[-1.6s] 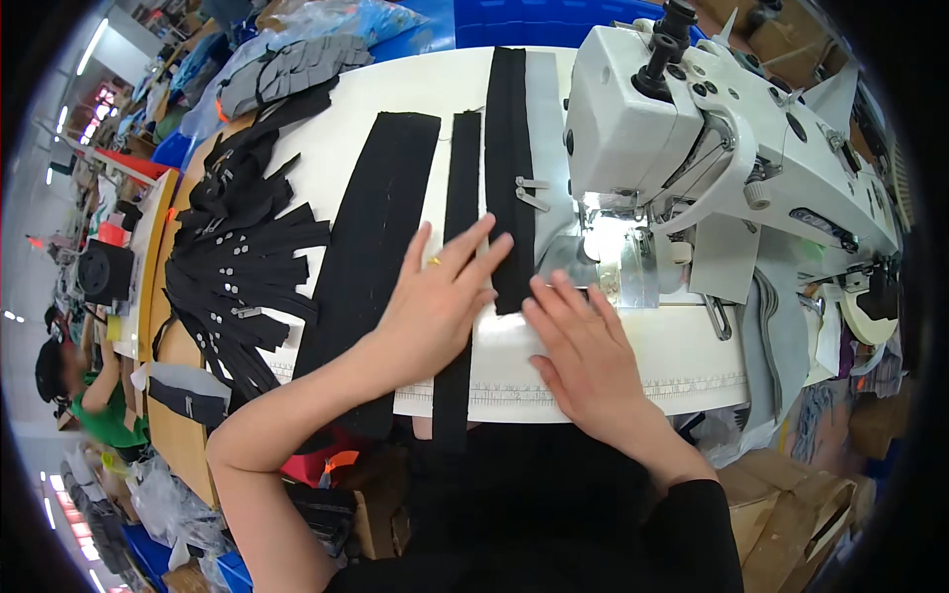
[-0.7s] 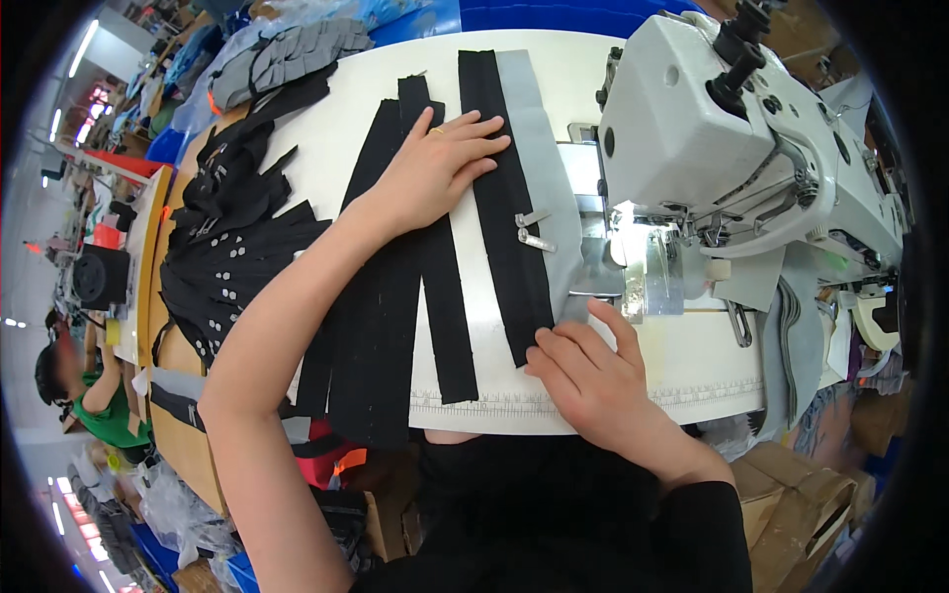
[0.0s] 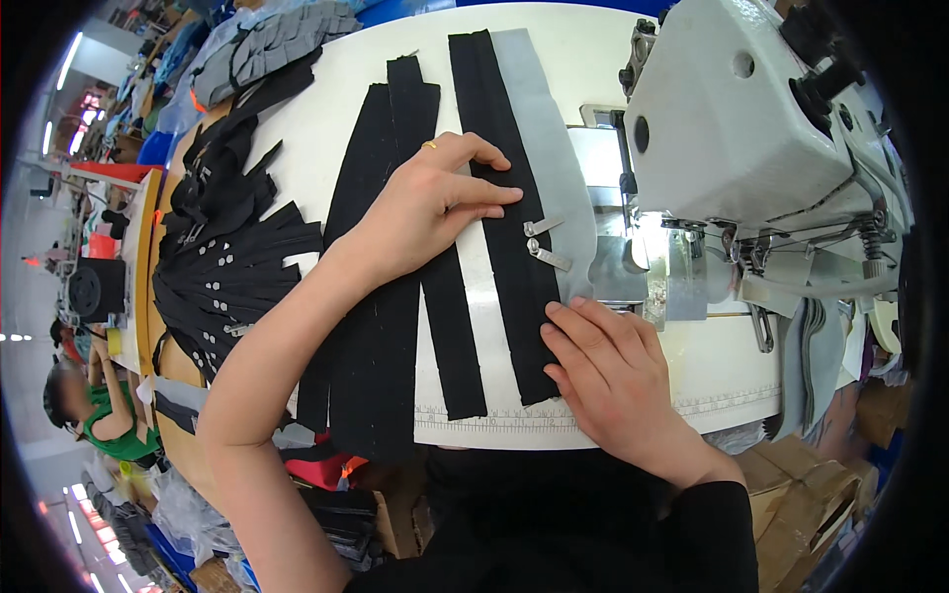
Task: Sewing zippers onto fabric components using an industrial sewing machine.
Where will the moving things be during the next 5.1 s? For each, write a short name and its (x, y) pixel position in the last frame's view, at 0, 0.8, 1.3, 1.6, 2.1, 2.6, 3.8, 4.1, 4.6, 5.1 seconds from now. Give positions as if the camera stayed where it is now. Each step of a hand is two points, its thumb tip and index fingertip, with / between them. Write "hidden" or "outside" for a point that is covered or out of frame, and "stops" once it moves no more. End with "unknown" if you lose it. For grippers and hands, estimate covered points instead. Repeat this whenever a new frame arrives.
sewn black and gray zipper panel: (531, 215) (536, 209) (517, 22) hidden hidden hidden hidden hidden hidden hidden
gray fabric panel: hidden hidden hidden (815, 322) (801, 335) (664, 443) (626, 403) (568, 431) (620, 456) (609, 464)
black zipper with metal sliders: hidden hidden hidden hidden hidden hidden hidden (391, 304) (551, 348) (559, 407)
left hand: (494, 214)/(521, 199) (521, 264)/(524, 214) outside (454, 102)/(431, 65) (715, 385)/(752, 345) (698, 361)/(683, 337) (340, 234)/(326, 219) (571, 375)/(583, 343) (432, 248)/(432, 231) (577, 381)/(557, 273)
right hand: (555, 371)/(554, 331) (566, 377)/(558, 348) (635, 389)/(631, 373) (746, 299)/(760, 282) (718, 420)/(745, 417) (647, 572)/(647, 541) (657, 358)/(662, 347) (598, 384)/(601, 384) (665, 447)/(660, 458) (643, 465)/(649, 461)

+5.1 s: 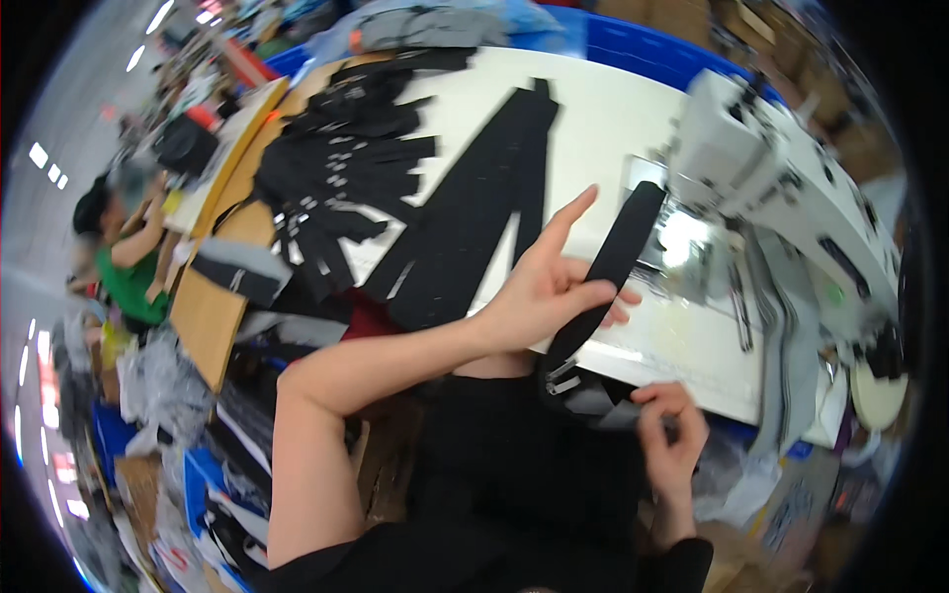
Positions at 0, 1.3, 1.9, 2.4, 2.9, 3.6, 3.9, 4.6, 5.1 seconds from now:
gray fabric panel: (608, 408) (675, 402) (673, 428) (667, 383) (706, 412) (687, 379) (672, 361) (677, 339) (680, 335)
black zipper with metal sliders: (586, 323) (675, 428) (634, 567) (604, 470) (692, 466) (668, 400) (661, 365) (671, 324) (675, 313)
left hand: (608, 286)/(608, 218) (638, 376)/(646, 364) (621, 337)/(618, 332) (650, 340)/(647, 331) (650, 382)/(653, 376) (654, 342)/(655, 338) (649, 324)/(651, 285) (637, 312)/(648, 306) (638, 314)/(650, 307)
right hand: (637, 416)/(642, 412) (658, 383)/(675, 373) (671, 367)/(747, 333) (540, 479)/(550, 422) (671, 403)/(700, 362) (688, 341)/(698, 334) (672, 300)/(677, 303) (675, 238)/(682, 244) (672, 235)/(680, 241)

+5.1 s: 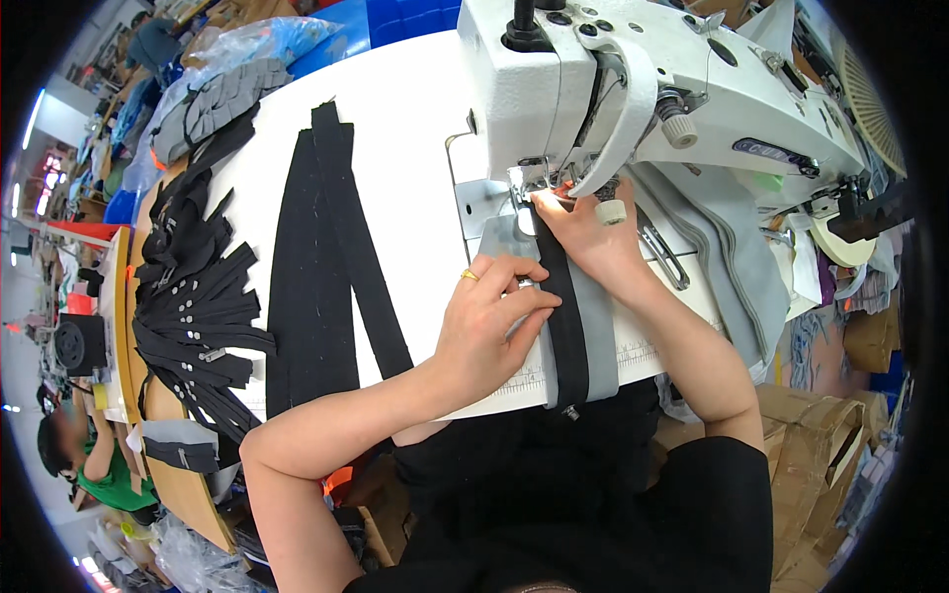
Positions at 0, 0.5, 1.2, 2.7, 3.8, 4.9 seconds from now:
narrow black fabric strip: (362, 249) (357, 264) (383, 245) (528, 351) (536, 348) (536, 362)
gray fabric panel: (596, 329) (585, 345) (588, 301) (588, 301) (588, 301) (580, 240)
black zipper with metal sliders: (569, 344) (553, 347) (561, 334) (561, 334) (561, 334) (551, 244)
left hand: (541, 315)/(550, 305) (398, 242)/(401, 228) (367, 261)/(360, 314) (523, 290)/(523, 285) (514, 242)/(512, 232) (515, 251)/(513, 230)
right hand: (544, 198)/(557, 199) (555, 260)/(572, 217) (429, 388)/(429, 376) (535, 319)/(542, 303) (532, 286)/(542, 272) (527, 289)/(554, 257)

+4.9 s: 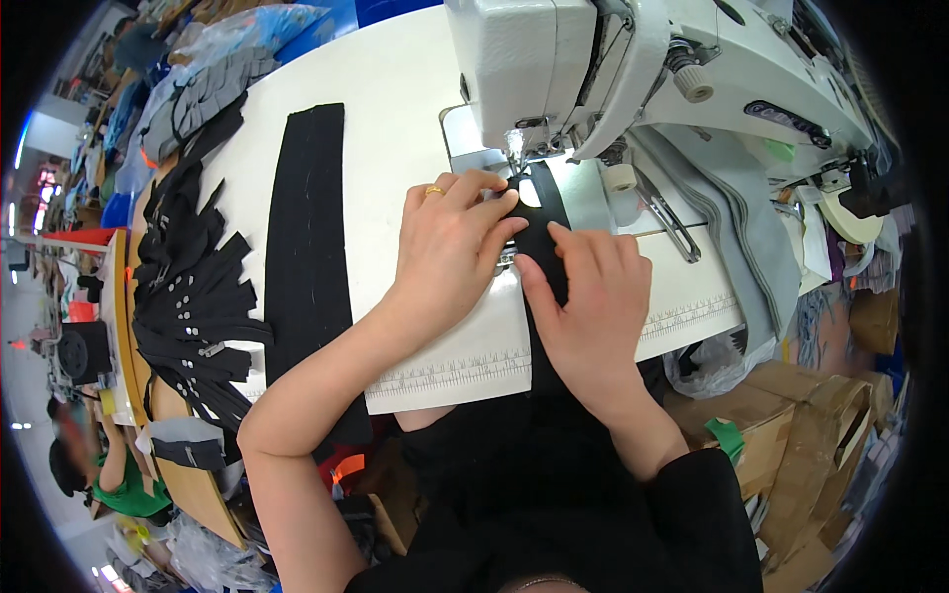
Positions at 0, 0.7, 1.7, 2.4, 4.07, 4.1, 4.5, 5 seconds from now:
narrow black fabric strip: (543, 341) (556, 321) (554, 321) (555, 317) (545, 303) stops
gray fabric panel: (584, 211) (582, 201) (582, 201) (582, 201) (602, 314) stops
black zipper with metal sliders: (555, 215) (554, 208) (554, 208) (554, 208) (574, 313) stops
left hand: (516, 225)/(513, 203) (509, 242)/(517, 210) (517, 228)/(508, 202) (515, 251)/(506, 200) (521, 260)/(508, 203) stops
right hand: (531, 265)/(557, 230) (542, 250)/(557, 247) (540, 237)/(562, 227) (540, 230)/(564, 235) (565, 225)/(554, 211) stops

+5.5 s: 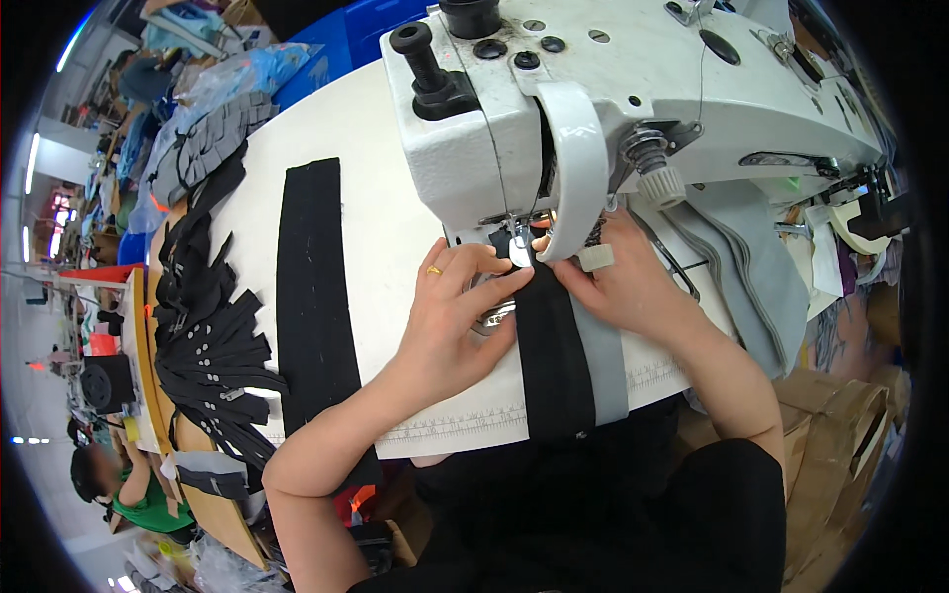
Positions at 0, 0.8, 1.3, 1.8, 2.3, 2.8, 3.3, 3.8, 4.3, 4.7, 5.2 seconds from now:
narrow black fabric strip: (540, 363) (536, 364) (530, 362) (525, 362) (525, 360) (528, 359) (527, 362) (527, 360) (529, 363) (531, 361) (487, 377)
gray fabric panel: (603, 363) (602, 362) (602, 362) (604, 361) (602, 362) (603, 365) (603, 362) (602, 364) (601, 364) (600, 364) (585, 318)
left hand: (510, 324)/(530, 281) (496, 317)/(505, 280) (492, 326)/(506, 259) (490, 319)/(503, 251) (493, 317)/(504, 255) (498, 317)/(504, 257) (494, 320)/(506, 255) (495, 316)/(506, 262) (498, 317)/(504, 257) (501, 315)/(507, 254) (499, 316)/(490, 300)
right hand: (563, 268)/(566, 253) (562, 268)/(574, 254) (561, 265)/(573, 252) (561, 266)/(569, 249) (556, 264)/(559, 247) (559, 270)/(551, 245) (558, 267)/(563, 248) (546, 258)/(546, 239) (547, 254)/(552, 239) (559, 259)/(562, 238) (594, 425)/(566, 380)

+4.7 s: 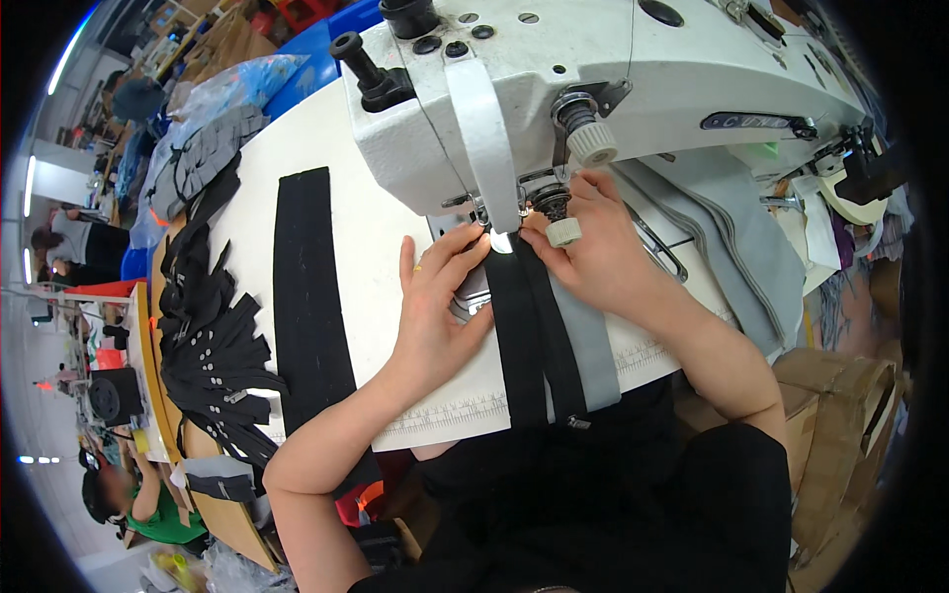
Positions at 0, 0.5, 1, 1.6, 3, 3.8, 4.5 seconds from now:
narrow black fabric strip: (520, 348) (477, 365) (489, 368) (509, 361) (486, 389) (525, 366) (514, 378)
gray fabric panel: (592, 348) (571, 302) (571, 306) (573, 313) (590, 331) (590, 317) (579, 329)
black zipper with metal sliders: (560, 356) (550, 343) (550, 347) (542, 355) (567, 385) stops
left hand: (489, 305)/(490, 245) (485, 304)/(475, 290) (497, 305)/(494, 287) (486, 298)/(496, 261) (457, 402)/(486, 383) (556, 433)/(545, 400) (558, 430)/(558, 419)
right hand: (542, 246)/(543, 225) (588, 410)/(554, 364) (584, 412)/(555, 371) (558, 430)/(548, 407) (580, 430)/(572, 424) (586, 420)/(576, 419) (583, 465)/(567, 459)

